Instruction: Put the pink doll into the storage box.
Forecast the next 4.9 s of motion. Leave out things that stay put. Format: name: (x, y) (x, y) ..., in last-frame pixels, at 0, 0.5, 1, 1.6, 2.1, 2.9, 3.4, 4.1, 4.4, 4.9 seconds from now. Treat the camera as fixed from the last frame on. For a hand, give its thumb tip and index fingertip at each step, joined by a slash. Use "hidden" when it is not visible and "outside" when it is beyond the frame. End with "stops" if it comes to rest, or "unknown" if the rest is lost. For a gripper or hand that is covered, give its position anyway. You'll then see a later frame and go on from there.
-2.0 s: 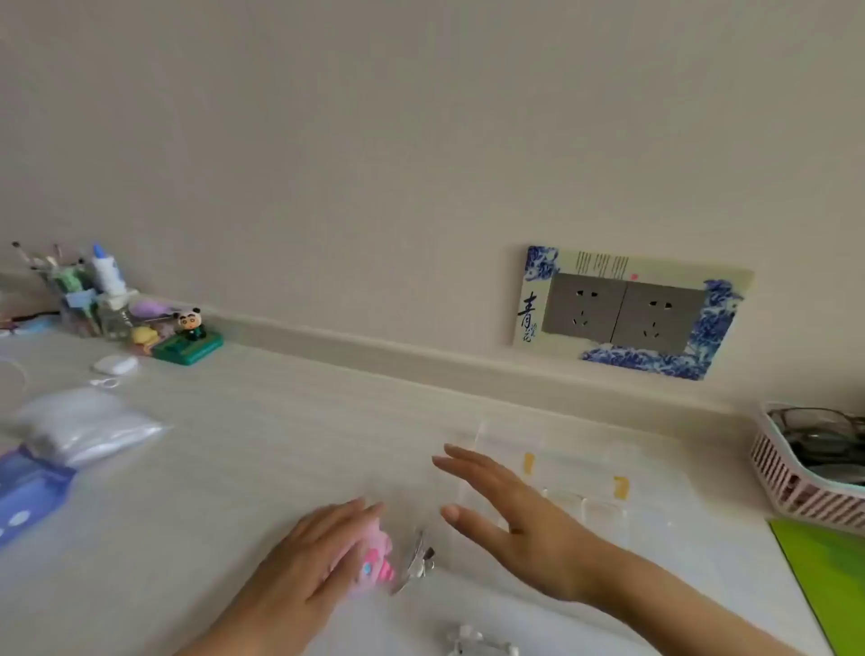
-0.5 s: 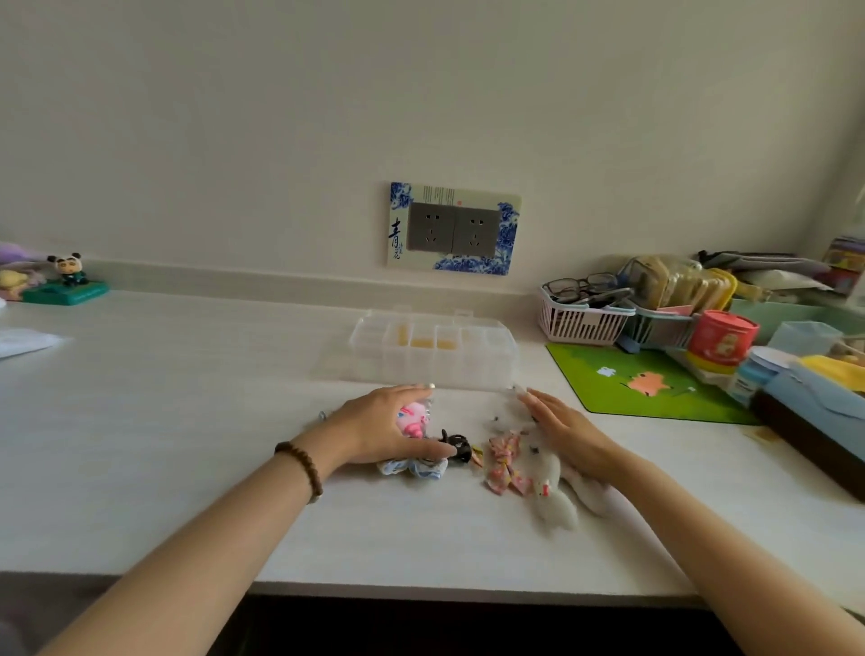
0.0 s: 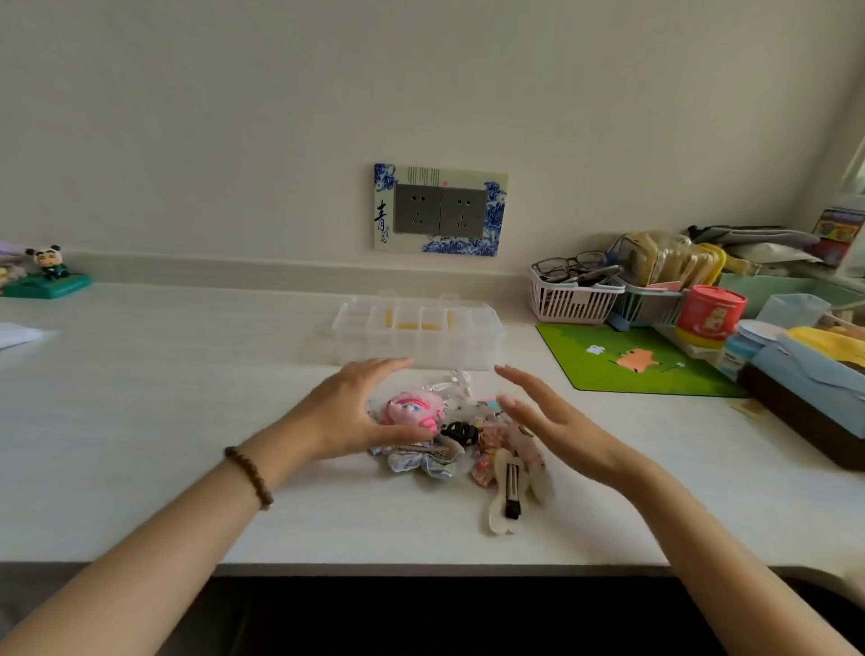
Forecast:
pink plush doll clip: (414, 411) (421, 415) (418, 417) (417, 424) (417, 424) (416, 408) (404, 348) (370, 313) (370, 320) (369, 334)
clear plastic storage box: (416, 334) (416, 334) (416, 334) (416, 334) (435, 345) stops
white fluffy bunny clip: (537, 473) (521, 475) (508, 477) stops
white fluffy bunny clip: (510, 492) (469, 486) stops
pink floral bow: (489, 452) hidden hidden (476, 438) stops
left hand: (428, 440)/(416, 356) (443, 490)/(423, 379) (444, 466)/(436, 380) (391, 335)/(380, 309) (402, 345)/(404, 320) (425, 407)/(425, 391) (396, 328)/(404, 337) (340, 319)/(354, 301) (345, 329)/(358, 312) (361, 325)/(370, 313)
right hand: (499, 400)/(494, 364) (447, 440)/(453, 390) (453, 375)/(439, 379) (483, 325)/(466, 317) (498, 328)/(479, 332) (424, 407)/(420, 388) (423, 359)/(421, 332) (369, 310)/(370, 296) (366, 315)/(365, 299) (389, 323)/(383, 320)

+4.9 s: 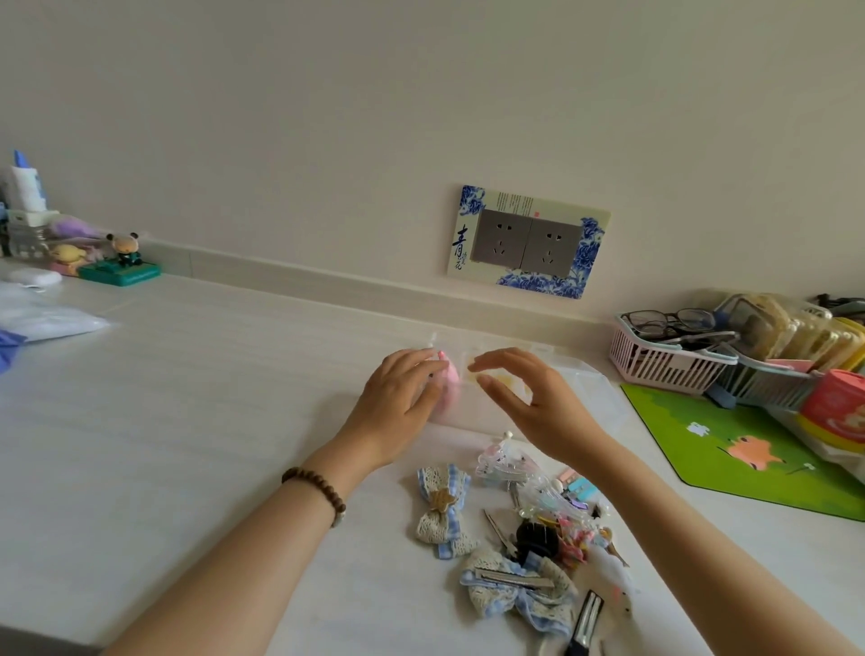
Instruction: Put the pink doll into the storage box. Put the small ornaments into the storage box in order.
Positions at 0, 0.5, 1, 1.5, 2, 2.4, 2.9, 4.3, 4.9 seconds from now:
small translucent hair clip: hidden (503, 469) (505, 420) (469, 370) (477, 384) (477, 384) (477, 384) hidden hidden
small pale pink ornament clip: (501, 461) (501, 461) (501, 461) (501, 461) (501, 461) (502, 468) (498, 467) (474, 380) hidden
left hand: (445, 374)/(451, 356) (507, 475)/(508, 447) (516, 436)/(507, 421) (453, 390)/(456, 363) (463, 399)/(465, 390) (458, 403)/(458, 391) (452, 403)/(458, 375) (453, 405)/(457, 372) (450, 403)/(447, 382)
right hand: (479, 377)/(469, 370) (514, 481)/(508, 463) (519, 422)/(511, 406) (469, 368)/(473, 360) (498, 425)/(498, 422) (480, 452)/(487, 450) (468, 451)/(461, 427) (466, 350)/(464, 385) (462, 392)/(463, 400)

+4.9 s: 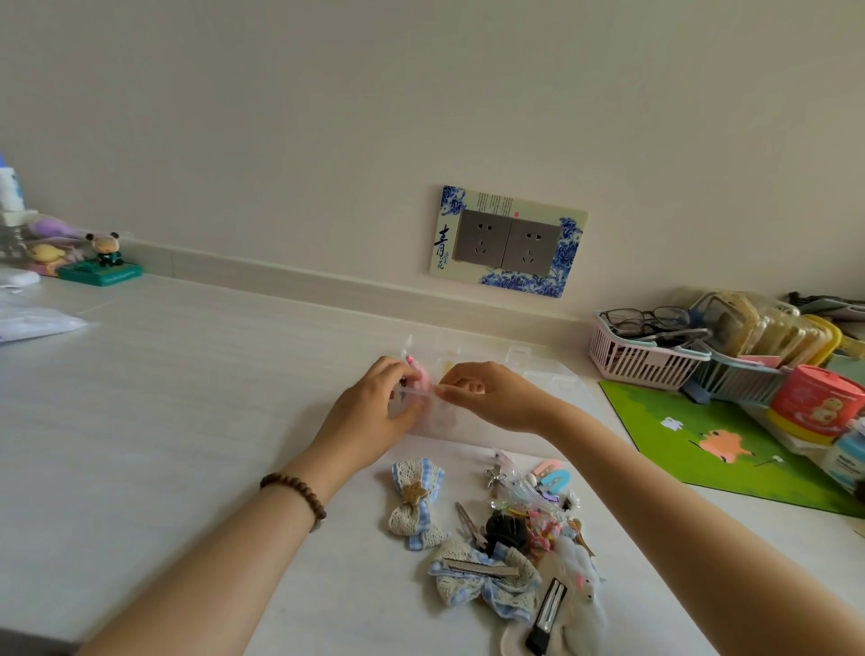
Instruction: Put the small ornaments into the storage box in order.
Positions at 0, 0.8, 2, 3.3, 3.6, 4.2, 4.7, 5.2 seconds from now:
small pearly ornament clip: (507, 475) (507, 475) (507, 475) (449, 377) (447, 379) (452, 378) (452, 378) hidden
small iridescent ornament clip: hidden hidden hidden (515, 496) (515, 496) (515, 496) (510, 474) (462, 367)
left hand: (424, 399)/(423, 378) (428, 398)/(422, 375) (435, 409)/(434, 371) (432, 400)/(440, 369) (432, 400)/(438, 369) (431, 404)/(436, 370) (436, 407)/(435, 374) (438, 403)/(433, 367)
right hand: (437, 388)/(438, 396) (451, 396)/(453, 397) (491, 455)/(497, 444) (451, 373)/(455, 366) (454, 376)/(452, 372) (496, 394)/(488, 394) (500, 469)/(499, 458) (466, 342)/(467, 346)

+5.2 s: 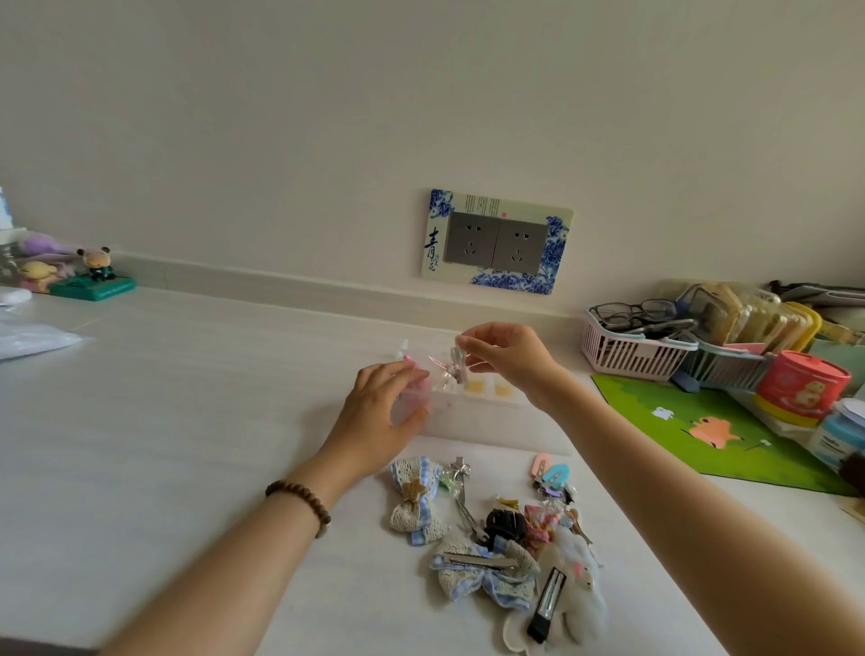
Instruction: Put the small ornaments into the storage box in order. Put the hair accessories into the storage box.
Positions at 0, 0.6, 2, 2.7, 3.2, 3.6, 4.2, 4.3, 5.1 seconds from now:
blue and cream lace bow: (416, 496) (416, 496) (416, 496) (435, 434) (492, 359) (477, 379) (473, 406) stops
blue and cream lace bow: (484, 571) (484, 571) (484, 571) (484, 571) (484, 571) (484, 571) (484, 571) (484, 571) (507, 404)
small iridescent ornament clip: (456, 365) (473, 380) (439, 374) (447, 374) stops
left hand: (433, 401)/(427, 366) (446, 377)/(440, 395) (424, 384)/(417, 359) (430, 407)/(427, 405) (432, 382)/(438, 363) (433, 392)/(440, 373) (440, 399)/(445, 380) (442, 404)/(447, 385) (440, 405)/(445, 387)
right hand: (458, 341)/(459, 344) (478, 357)/(476, 350) (441, 366)/(434, 366) (445, 440)/(443, 404) (484, 351)/(500, 334) (482, 347)/(482, 382) (492, 497)/(489, 491) (490, 554)/(487, 529) (512, 387)/(490, 399)

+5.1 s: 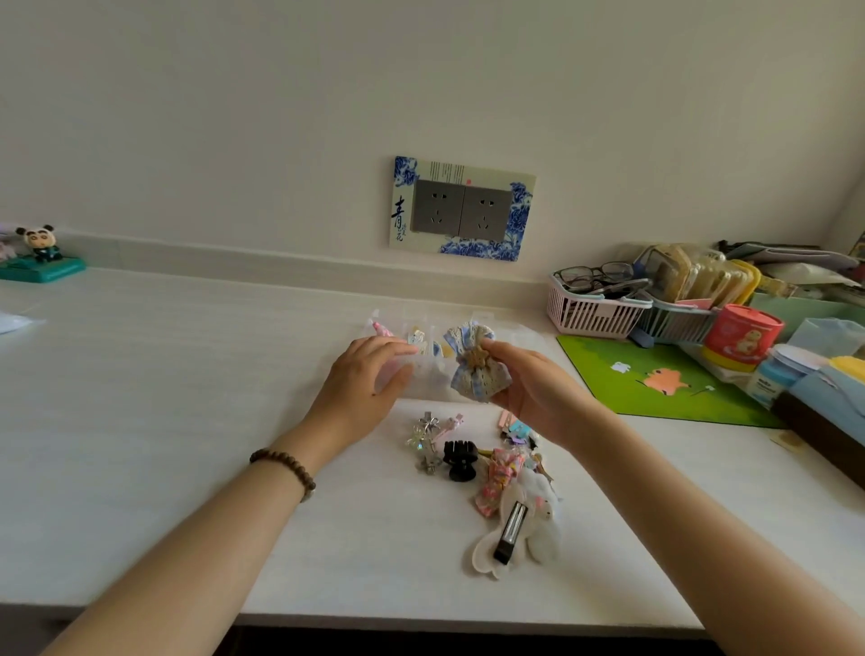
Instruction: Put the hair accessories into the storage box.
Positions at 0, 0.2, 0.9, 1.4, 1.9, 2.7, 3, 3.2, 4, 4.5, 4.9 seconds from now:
blue and cream lace bow: (474, 361) (473, 319) (445, 347) stops
black claw clip: (459, 460) (459, 460) (459, 460) (463, 455) (464, 396) (472, 379) stops
white fluffy bunny clip: (542, 515) (542, 515) (542, 515) (542, 515) (542, 515) (542, 515) (542, 515) (537, 507) (523, 317) (504, 350) (506, 368)
left hand: (411, 365)/(416, 349) (409, 363)/(416, 348) (410, 361)/(417, 347) (413, 364)/(422, 345) (423, 367)/(429, 348) (422, 371)/(425, 349) (423, 373)/(424, 350) (424, 378)/(424, 350) (437, 382)/(440, 349) stops
right hand: (478, 343)/(459, 357) (477, 303)/(470, 312) (446, 329)/(457, 364) (454, 452)/(453, 434) (455, 398)/(455, 383) (503, 391)/(495, 396) (521, 509)/(509, 463) (514, 503)/(514, 457) (524, 292)/(531, 285) (496, 336)/(493, 339) (504, 464)/(487, 445)

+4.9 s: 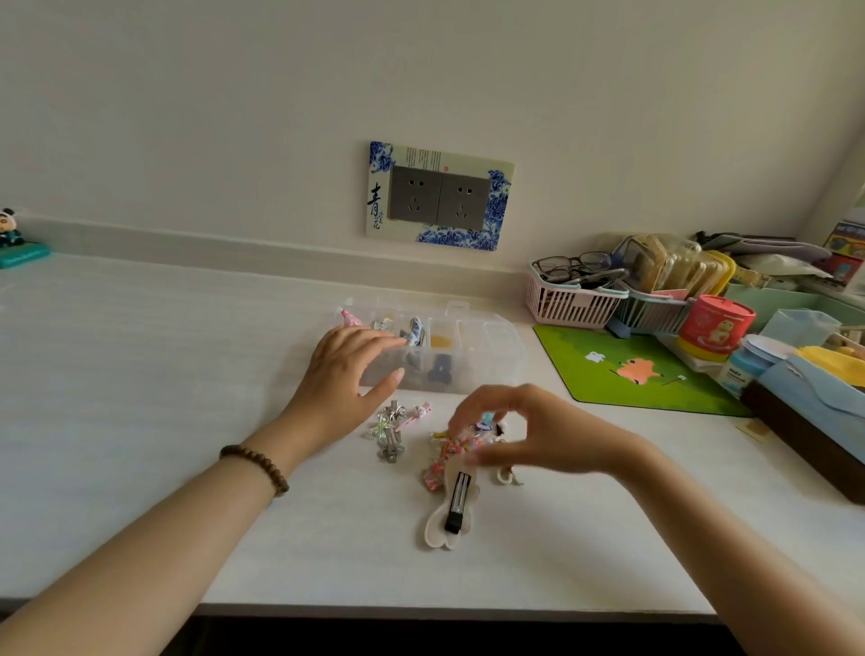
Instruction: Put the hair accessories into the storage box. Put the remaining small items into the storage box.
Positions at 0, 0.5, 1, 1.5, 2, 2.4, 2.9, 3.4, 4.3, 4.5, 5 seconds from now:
white fluffy bunny clip: (453, 505) (458, 510) (487, 457) (490, 467) (497, 314) (470, 339) (472, 350) (472, 350) hidden hidden hidden
pink floral bow: (447, 457) (447, 457) (447, 457) (447, 457) (447, 457) (447, 457) (447, 457) (462, 452) (473, 333) stops
right hand: (463, 454)/(447, 434) (470, 513)/(441, 474) (482, 374)/(476, 371) (488, 478)/(472, 449) (493, 300)/(495, 297) (460, 332)/(469, 335) (477, 324)/(464, 352) (461, 446)/(457, 419) (468, 335)/(468, 321) (469, 328)/(471, 317) (475, 334)/(461, 342)

